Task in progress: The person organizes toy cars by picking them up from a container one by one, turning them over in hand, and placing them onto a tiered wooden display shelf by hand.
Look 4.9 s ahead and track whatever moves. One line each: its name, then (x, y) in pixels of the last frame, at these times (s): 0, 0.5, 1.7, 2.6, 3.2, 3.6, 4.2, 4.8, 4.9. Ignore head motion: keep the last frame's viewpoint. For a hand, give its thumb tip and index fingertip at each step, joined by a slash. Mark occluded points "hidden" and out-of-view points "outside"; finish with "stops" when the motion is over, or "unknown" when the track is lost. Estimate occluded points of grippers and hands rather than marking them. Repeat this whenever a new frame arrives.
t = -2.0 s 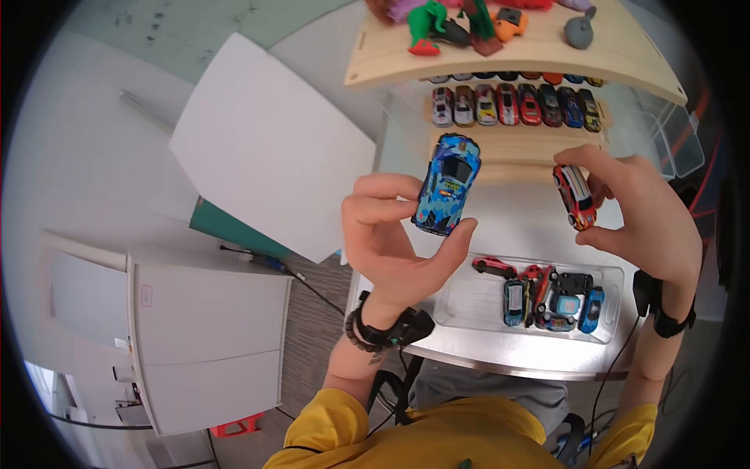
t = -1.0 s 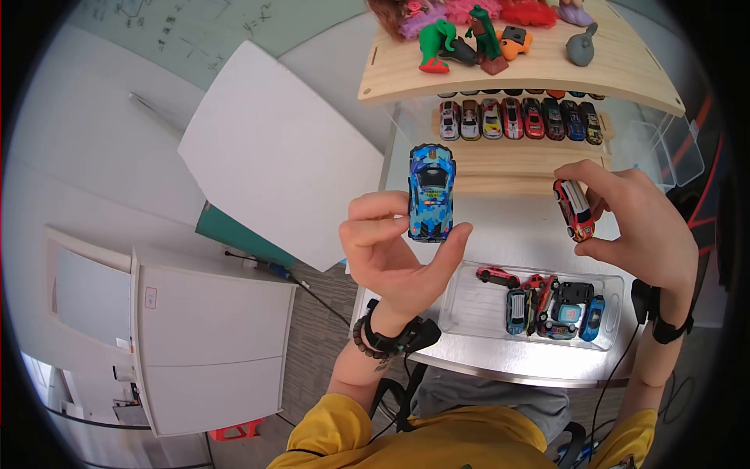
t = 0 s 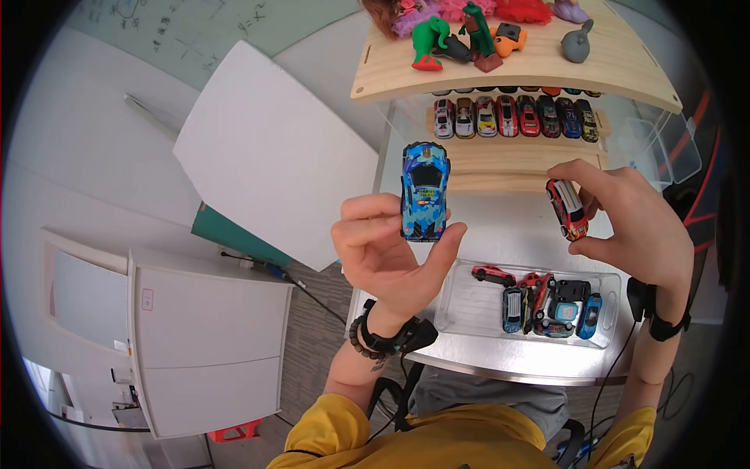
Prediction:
blue camouflage toy car: (424, 191) (431, 188) (423, 188) (423, 188) (426, 189) (429, 189) (437, 193) (478, 304) (476, 306)
red toy SUV with white roof: (567, 209) (565, 209) (562, 211) (560, 212) (559, 213) (557, 213) (556, 214) (547, 225) (543, 231)
left hand: (462, 230)/(393, 218) (466, 225)/(397, 207) (458, 220)/(391, 212) (465, 226)/(395, 210) (461, 222)/(394, 213) (467, 227)/(397, 210) (466, 222)/(403, 213) (460, 312)/(485, 295) (460, 313)/(491, 296)
right hand: (581, 253)/(559, 180) (578, 243)/(562, 183) (575, 248)/(557, 183) (576, 248)/(554, 181) (574, 249)/(552, 181) (571, 247)/(556, 189) (571, 248)/(553, 187) (556, 263)/(544, 192) (552, 275)/(537, 195)

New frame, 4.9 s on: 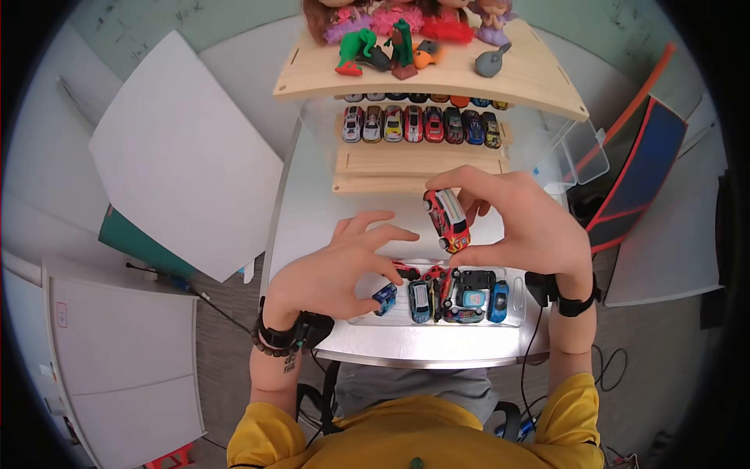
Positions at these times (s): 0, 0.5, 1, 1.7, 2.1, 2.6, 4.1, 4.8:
red toy SUV with white roof: (446, 220) (412, 237) (384, 188) (356, 163) (359, 154) (360, 153) (359, 157) (355, 159)
left hand: (372, 305)/(400, 287) (401, 279)/(412, 216) (381, 211)/(385, 193) (355, 176)/(360, 182) (355, 173)/(360, 180) (356, 189)/(355, 156) (356, 178)/(352, 168) (284, 173)/(286, 207)
right hand: (458, 259)/(441, 190) (420, 275)/(420, 222) (417, 223)/(411, 167) (509, 204)/(516, 178) (507, 222)/(511, 201) (508, 221)/(512, 200) (512, 220)/(515, 200) (448, 290)/(438, 285)

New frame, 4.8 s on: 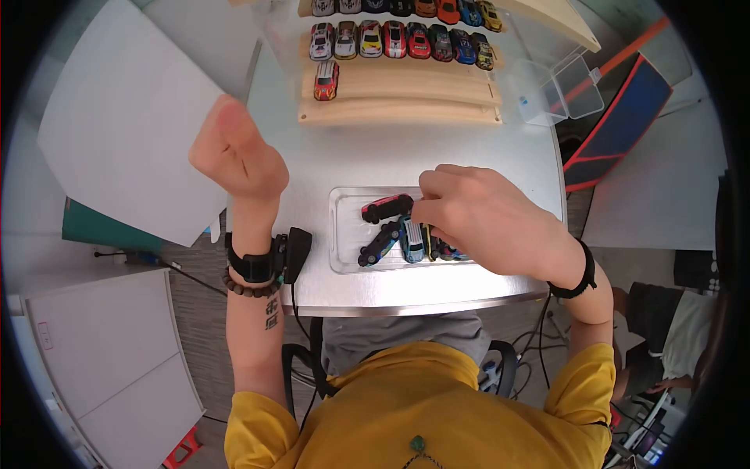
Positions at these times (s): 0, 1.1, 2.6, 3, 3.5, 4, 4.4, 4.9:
blue toy SUV with white roof: (412, 238) (410, 247) (414, 252) (419, 241) (412, 168) (404, 155) (396, 125) (418, 143)
left hand: (240, 88)/(244, 137) (256, 84)/(249, 132) (226, 97)/(244, 135) (281, 81)/(273, 115) (390, 177)/(423, 129) (384, 162)/(412, 107) (384, 141)/(388, 79) (414, 177)/(417, 90)
right hand: (449, 224)/(438, 218) (439, 236)/(426, 231) (428, 240)/(424, 234) (443, 232)/(440, 219) (434, 173)/(399, 139) (441, 169)/(410, 129) (449, 155)/(427, 83) (446, 166)/(441, 96)

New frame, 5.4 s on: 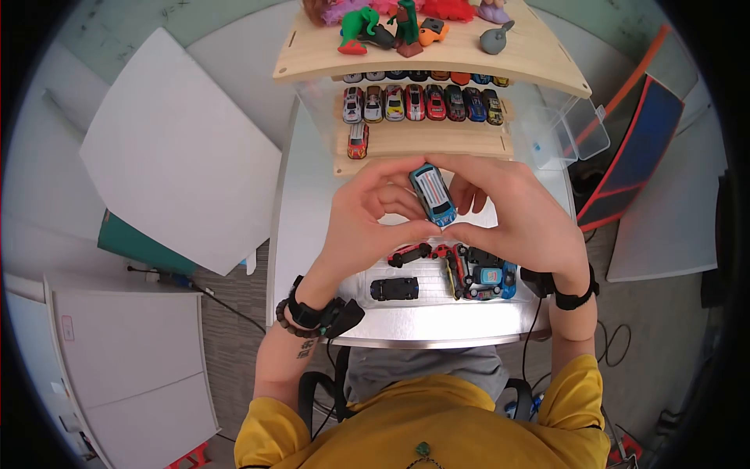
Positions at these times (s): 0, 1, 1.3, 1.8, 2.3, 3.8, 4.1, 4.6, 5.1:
blue toy SUV with white roof: (432, 195) (480, 166) (478, 171) (445, 204) (388, 194) (384, 150) stops
left hand: (432, 231)/(422, 158) (447, 183)/(464, 129) (449, 188)/(457, 139) (424, 213)/(433, 177) (366, 188)/(352, 148) (346, 184)/(343, 138) (346, 186)/(345, 141) stops
right hand: (453, 231)/(435, 163) (514, 197)/(492, 152) (499, 203)/(492, 163) (465, 232)/(442, 173) (412, 221)/(373, 163) (393, 171)/(401, 146) (392, 172)/(403, 146) (387, 171)/(400, 149) (386, 172)/(402, 148)

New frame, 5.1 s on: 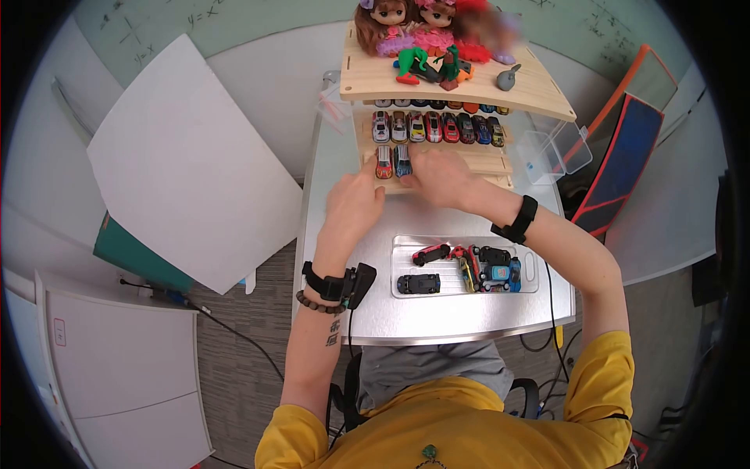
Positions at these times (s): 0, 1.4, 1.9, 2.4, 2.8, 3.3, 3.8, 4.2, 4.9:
red toy sports car with white stripes: (431, 253) (431, 253) (431, 253) (431, 253) (429, 253) (425, 261) (429, 273) (470, 203) (448, 199)
left hand: (378, 190)/(374, 157) (403, 183)/(389, 185) (426, 201)/(422, 194) (422, 200)/(419, 192) (423, 199)/(418, 191) (423, 196)/(419, 191) (423, 195)/(419, 190) (457, 228)/(454, 160) (456, 216)/(445, 151)
right hand: (408, 181)/(421, 161) (503, 196)/(502, 182) (509, 255)/(503, 238) (487, 260)/(485, 247) (469, 256)/(452, 240) (453, 265)/(448, 258) (459, 272)/(449, 265) (489, 194)/(480, 174) (482, 197)/(464, 153)

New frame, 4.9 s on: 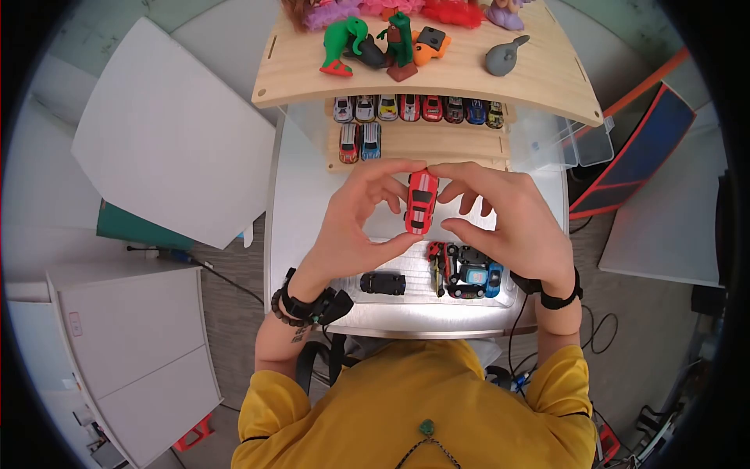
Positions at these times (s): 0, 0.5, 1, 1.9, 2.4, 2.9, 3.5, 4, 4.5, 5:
red toy sports car with white stripes: (421, 202) (422, 198) (428, 206) (428, 200) (430, 198) (422, 204) (422, 199) (420, 205) (421, 222) (416, 205)
left hand: (420, 240)/(409, 161) (416, 234)/(417, 163) (416, 245)/(431, 179) (416, 235)/(421, 179) (417, 239)/(419, 181) (383, 208)/(410, 176) (391, 219)/(400, 193) (400, 216)/(409, 176) (395, 219)/(421, 179) (387, 205)/(402, 156)
right hand: (453, 227)/(434, 170) (454, 206)/(440, 169) (451, 201)/(443, 172) (454, 198)/(437, 168) (454, 204)/(443, 169) (445, 235)/(455, 206) (447, 215)/(446, 194) (444, 237)/(445, 205) (432, 266)/(408, 191) (424, 250)/(394, 182)

